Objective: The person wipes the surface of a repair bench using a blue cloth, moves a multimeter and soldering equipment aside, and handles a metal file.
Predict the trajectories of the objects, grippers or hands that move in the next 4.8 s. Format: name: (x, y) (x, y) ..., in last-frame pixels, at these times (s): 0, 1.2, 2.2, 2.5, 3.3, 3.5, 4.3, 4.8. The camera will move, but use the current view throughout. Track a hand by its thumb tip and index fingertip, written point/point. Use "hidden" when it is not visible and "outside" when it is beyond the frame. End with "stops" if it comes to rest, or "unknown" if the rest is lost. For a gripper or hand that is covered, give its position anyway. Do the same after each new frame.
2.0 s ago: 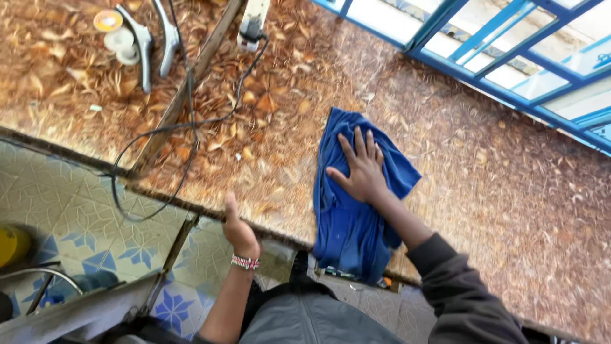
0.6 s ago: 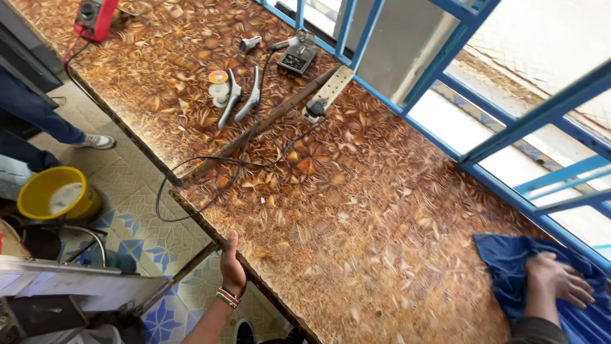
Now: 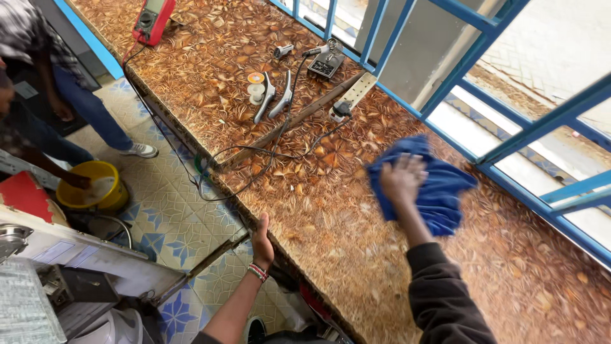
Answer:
blue cloth: (423, 186) (465, 222) (410, 216) (350, 247) (427, 171) (387, 196) (289, 217) (404, 336)
left hand: (262, 220)/(265, 213) (272, 214)/(229, 202) (257, 221)/(236, 223) (257, 213)/(234, 222) (272, 213)/(259, 220) (274, 212)/(250, 215) (234, 224)/(273, 212) (282, 230)/(281, 229)
right hand: (388, 167)/(410, 158) (431, 185)/(464, 185) (370, 199)/(394, 184) (317, 273)/(320, 235) (395, 153)/(416, 140) (352, 201)/(364, 177) (259, 237)/(238, 214) outside/(396, 319)

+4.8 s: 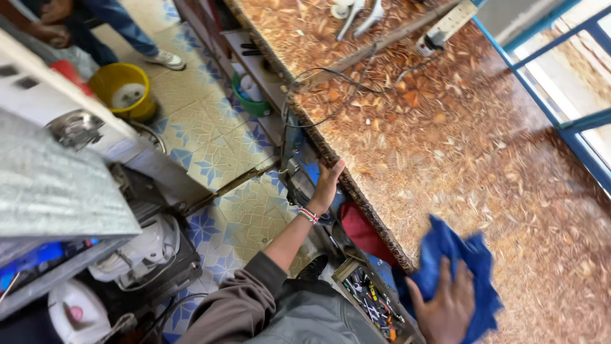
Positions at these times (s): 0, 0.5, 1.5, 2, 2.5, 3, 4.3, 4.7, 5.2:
blue cloth: (453, 279) (510, 290) (532, 176) (586, 240) outside outside outside outside outside
left hand: (343, 166)/(337, 165) (394, 227)/(395, 231) (371, 198)/(360, 184) (374, 200)/(362, 183) (365, 201)/(355, 189) (350, 204)/(335, 205) (356, 218)/(361, 208) (396, 270)/(407, 267) (398, 272)/(361, 251)
right hand: (410, 286)/(448, 264) (482, 284)/(522, 284) (538, 149)/(548, 131) (600, 226)/(610, 214) outside (600, 225)/outside outside (444, 301)/(498, 298) outside

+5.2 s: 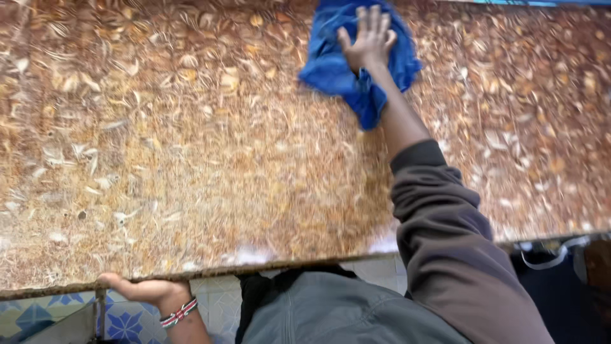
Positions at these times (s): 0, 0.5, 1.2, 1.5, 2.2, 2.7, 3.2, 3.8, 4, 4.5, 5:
blue cloth: (358, 57) (263, 55) (363, 78) (376, 146) (320, 216) (450, 185) (483, 86) (348, 37) (343, 50) (439, 138) (287, 178)
left hand: (104, 285)/(104, 282) (91, 287)/(97, 251) (93, 275)/(90, 263) (99, 281)/(116, 261) (100, 292)/(114, 239) (248, 276)/(281, 267) (211, 266)/(197, 264) (224, 240)/(214, 260) (224, 240)/(208, 262) (223, 246)/(215, 259) (223, 241)/(219, 248)
right hand: (338, 28)/(362, 3) (235, 51)/(236, 12) (328, 76)/(347, 52) (367, 131)/(382, 108) (282, 257)/(286, 218) (439, 169)/(449, 134) (471, 38)/(508, 25) (278, 44)/(293, 3) (315, 77)/(306, 42) (399, 171)/(399, 132) (252, 227)/(224, 193)

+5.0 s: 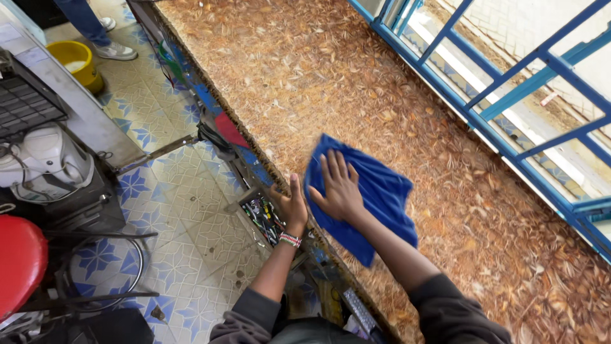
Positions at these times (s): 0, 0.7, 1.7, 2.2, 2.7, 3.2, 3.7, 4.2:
blue cloth: (361, 196) (414, 316) outside outside outside outside outside outside
left hand: (295, 178)/(278, 187) outside/(415, 303) outside outside outside outside outside outside
right hand: (310, 196)/(323, 162) (383, 342)/(390, 305) outside outside outside outside outside outside

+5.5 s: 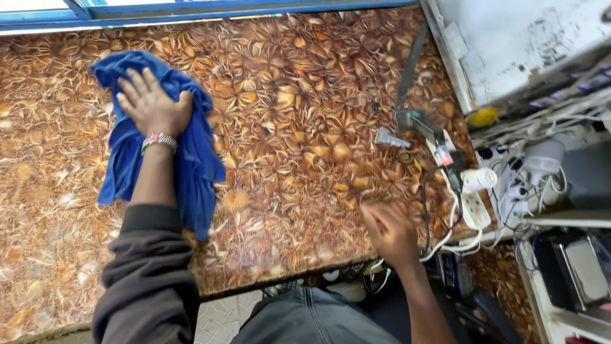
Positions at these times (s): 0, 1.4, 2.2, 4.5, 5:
blue cloth: (160, 139) (259, 155) (193, 62) (324, 21) (327, 23)
left hand: (188, 97)/(144, 73) (26, 303)/(4, 303) outside unknown
right hand: (366, 219)/(361, 213) (207, 138)/(247, 101) (110, 67)/(138, 19) outside outside/(350, 1)

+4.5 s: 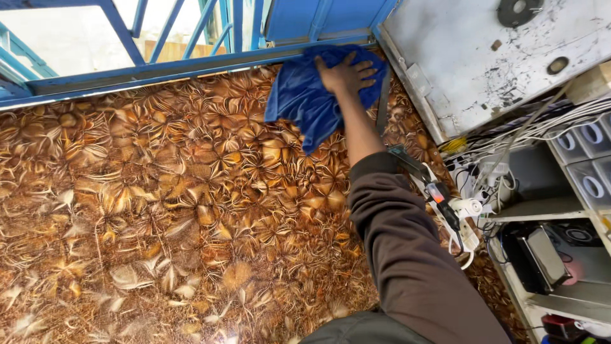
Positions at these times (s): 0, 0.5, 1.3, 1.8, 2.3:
blue cloth: (320, 91) (329, 97) (293, 161) stops
flat metal file: (384, 100) (384, 100) (381, 115) (383, 127) (280, 167)
right hand: (315, 61)/(356, 58) (316, 80)/(355, 81) (374, 195)/(406, 196) (380, 237)/(401, 236) (295, 336)/(296, 343)

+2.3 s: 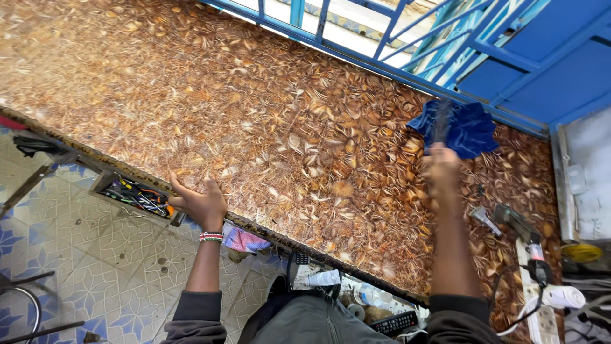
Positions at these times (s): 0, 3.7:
blue cloth: (456, 128) (474, 104)
flat metal file: (440, 132) (387, 136)
right hand: (433, 150)/(429, 158) (467, 83)/(492, 82)

